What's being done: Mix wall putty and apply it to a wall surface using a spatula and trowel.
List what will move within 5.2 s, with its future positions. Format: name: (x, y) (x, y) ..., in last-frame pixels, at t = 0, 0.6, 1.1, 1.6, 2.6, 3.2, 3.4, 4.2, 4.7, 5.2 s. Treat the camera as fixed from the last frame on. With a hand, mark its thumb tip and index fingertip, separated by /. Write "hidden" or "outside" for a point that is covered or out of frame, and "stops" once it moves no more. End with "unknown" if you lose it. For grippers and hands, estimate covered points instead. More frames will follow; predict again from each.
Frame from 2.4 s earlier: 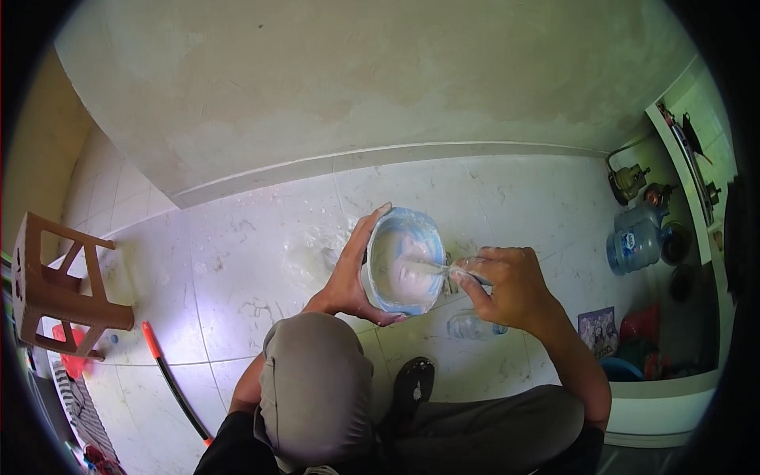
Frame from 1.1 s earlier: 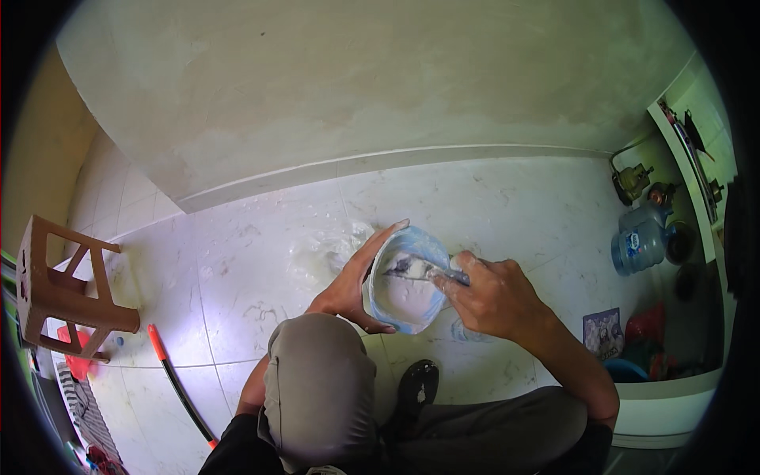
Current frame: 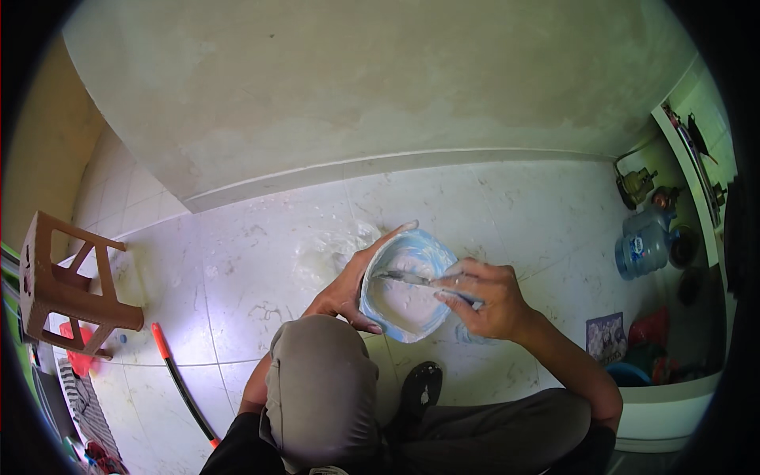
narrow putty spatula with dark handle: (425, 281) (427, 280) (445, 273) (441, 274) (435, 277) (445, 277) (431, 273) (436, 267) (431, 275) (437, 278)
left hand: (380, 332)/(408, 227) (388, 319)/(409, 212) (394, 320)/(410, 217) stops
right hand: (444, 293)/(439, 281) (457, 301)/(437, 284) (470, 292)/(450, 277) (465, 288)/(446, 280) (458, 292)/(443, 282) (458, 289)/(447, 276) (452, 288)/(440, 275) (452, 283)/(445, 269) (448, 289)/(435, 277) (453, 292)/(441, 281)

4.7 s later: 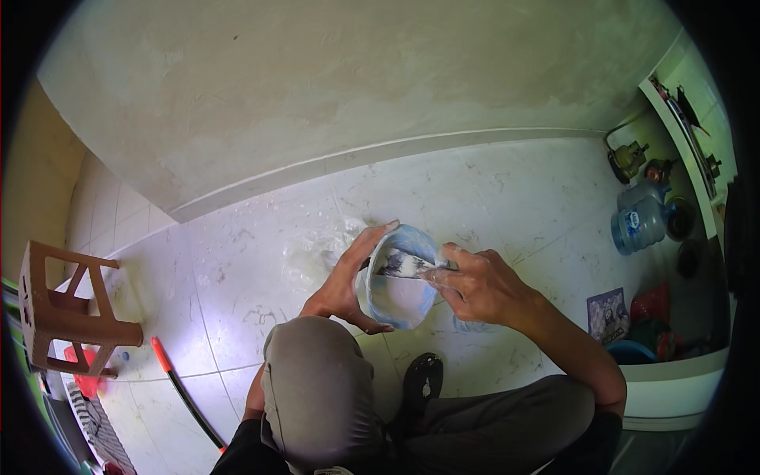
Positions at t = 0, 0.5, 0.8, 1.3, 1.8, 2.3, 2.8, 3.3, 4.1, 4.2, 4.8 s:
light blue plastic putty bowl: (401, 277) (401, 274) (399, 271) (412, 263) (419, 267) (418, 281) (411, 279) stops
narrow putty spatula with dark handle: (420, 268) (428, 270) (427, 266) (445, 278) (444, 286) (436, 307) (429, 308) (425, 307) (432, 273) (426, 270) (428, 266)
rectangular plastering trowel: (451, 252) (451, 252) (451, 252) (451, 252) (451, 252) (451, 252) (451, 261) (443, 227) (373, 303) stops
left hand: (390, 321)/(397, 222) (388, 319)/(391, 221) (391, 316)/(393, 220) (399, 308)/(401, 220) (409, 306)/(412, 238) (401, 310)/(403, 258) (430, 264)/(440, 243) (423, 231)/(429, 223) (358, 298)/(373, 296) stops
right hand: (440, 282)/(425, 270) (446, 284)/(432, 273) (452, 284)/(439, 276) (460, 282)/(457, 279) (447, 294)/(446, 287) (438, 311)/(440, 309) (434, 315)/(434, 312) (433, 314)/(435, 309) (435, 274)/(440, 264) (432, 271)/(438, 260) (434, 263)/(442, 257)

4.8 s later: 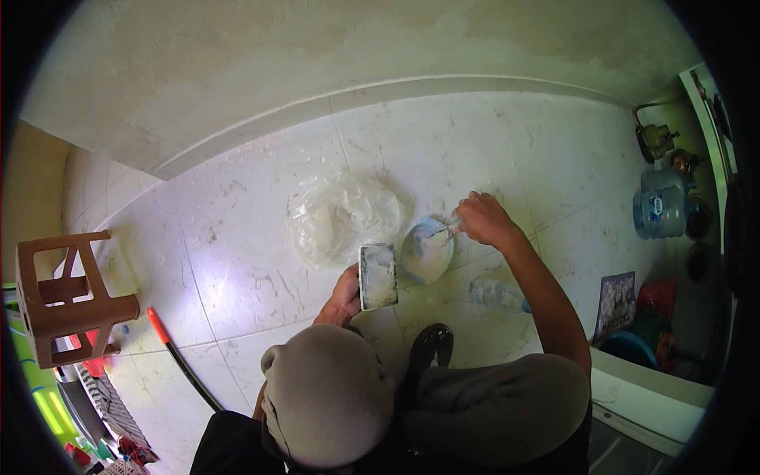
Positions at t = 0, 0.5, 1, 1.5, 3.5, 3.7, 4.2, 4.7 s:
narrow putty spatula with dark handle: (449, 228) (454, 225) (445, 224) (452, 239) (454, 235) (463, 233) (455, 259) (463, 274)
rectangular plastering trowel: (378, 277) (379, 278) (391, 282) (384, 258) (383, 241) (404, 240) (419, 233) (407, 241)
left hand: (365, 257)/(385, 255) (369, 258)/(388, 258) (378, 263)/(397, 264) (370, 239)/(387, 235) (365, 226)/(376, 221) (391, 228)/(403, 226) (397, 219)/(411, 214) (382, 220)/(398, 213)
right hand: (456, 226)/(466, 220) (460, 225)/(465, 221) (453, 220)/(455, 211) (456, 239)/(461, 229) (462, 232)/(466, 230) (478, 234)/(479, 230) (467, 276)/(470, 261) (473, 287)/(478, 273)

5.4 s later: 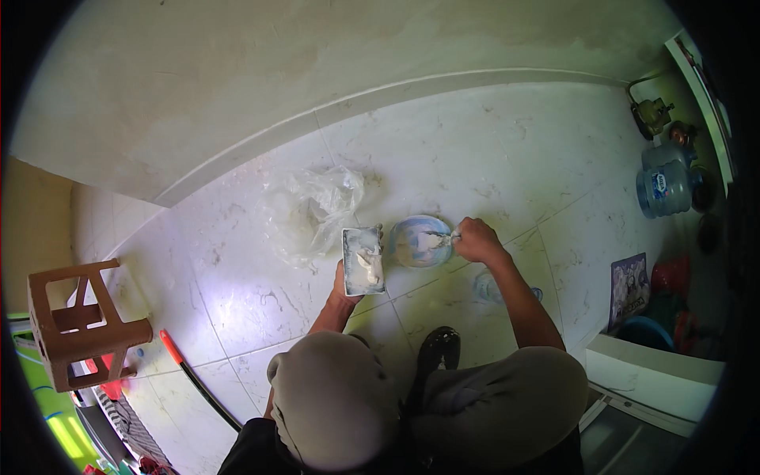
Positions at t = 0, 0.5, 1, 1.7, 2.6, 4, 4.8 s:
narrow putty spatula with dark handle: (444, 239) (437, 242) (431, 243) (442, 255) (456, 254) (435, 243) (442, 268)
rectangular plastering trowel: (363, 260) (372, 259) (375, 258) (370, 250) (393, 243) (367, 264) (374, 258)
left hand: (355, 243)/(369, 229) (361, 243)/(375, 237) (362, 242)/(378, 233) (355, 235)/(372, 226) (381, 223)/(404, 211) (355, 249)/(372, 240) (358, 240)/(378, 231)
right hand: (457, 239)/(461, 234) (451, 247)/(444, 241) (443, 246)/(442, 245) (454, 261)/(450, 251) (469, 267)/(463, 259) (445, 253)/(445, 243) (448, 272)/(452, 268)

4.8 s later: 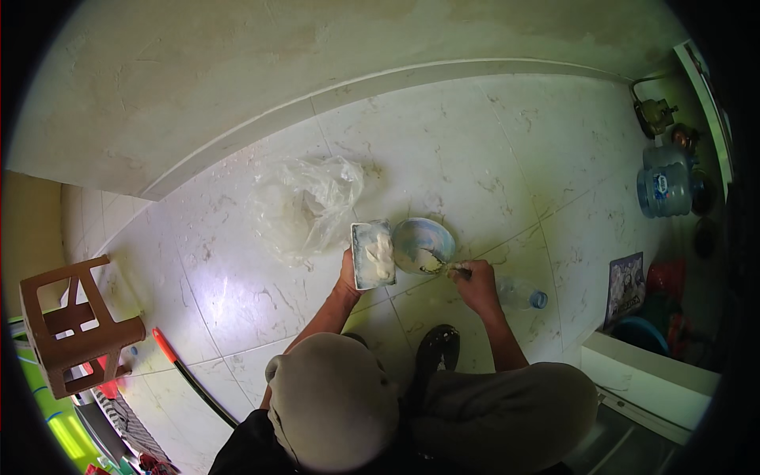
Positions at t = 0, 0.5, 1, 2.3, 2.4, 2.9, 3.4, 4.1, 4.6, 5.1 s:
narrow putty spatula with dark handle: (444, 266) (424, 271) (421, 266) (459, 252) (459, 242) (451, 235) (436, 236) (439, 243) (437, 238) (461, 251)
right hand: (450, 270)/(454, 266) (427, 278)/(427, 274) (423, 272)/(422, 269) (453, 249)/(460, 237) (452, 239)/(463, 228) (451, 231)/(456, 224) (434, 237)/(439, 229) (439, 246)/(445, 242) (434, 240)/(438, 233) (461, 245)/(462, 244)

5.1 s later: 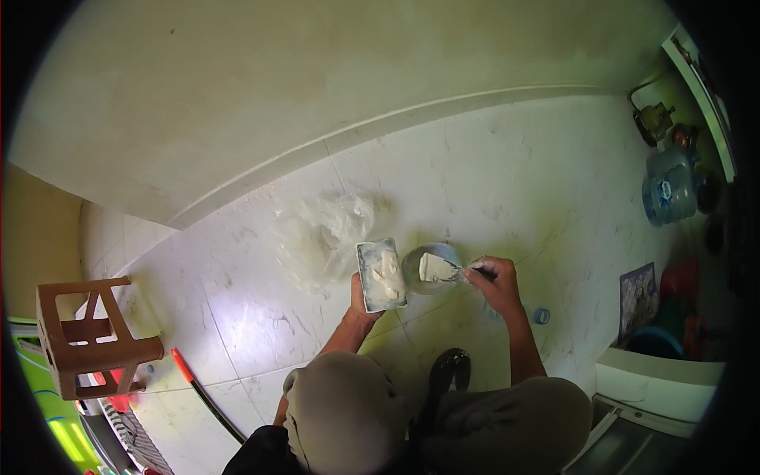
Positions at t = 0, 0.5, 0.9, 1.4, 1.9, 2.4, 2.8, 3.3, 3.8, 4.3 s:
narrow putty spatula with dark handle: (458, 273) (491, 253) (512, 277) (517, 310) (533, 311) (482, 292) (443, 285) (451, 291) stops
rectangular plastering trowel: (381, 275) (421, 249) (412, 254) (409, 254) (410, 250) (407, 249) (395, 237) (408, 188) (625, 138) (617, 105)
left hand: (368, 261)/(384, 251) (400, 230)/(425, 217) (392, 233)/(416, 223) (391, 233)/(414, 224) (390, 235)/(410, 224) (389, 233)/(407, 222) (375, 223)/(391, 214) (388, 169)/(407, 161) (570, 104)/(583, 95) (588, 115)/(578, 88)
right hand: (464, 271)/(466, 270) (488, 252)/(491, 245) (498, 275)/(504, 261) (517, 301)/(516, 283) (518, 305)/(522, 289) (475, 289)/(478, 276) (448, 287)/(444, 281) (470, 257)/(466, 252) (623, 230)/(644, 164) (621, 135)/(615, 99)

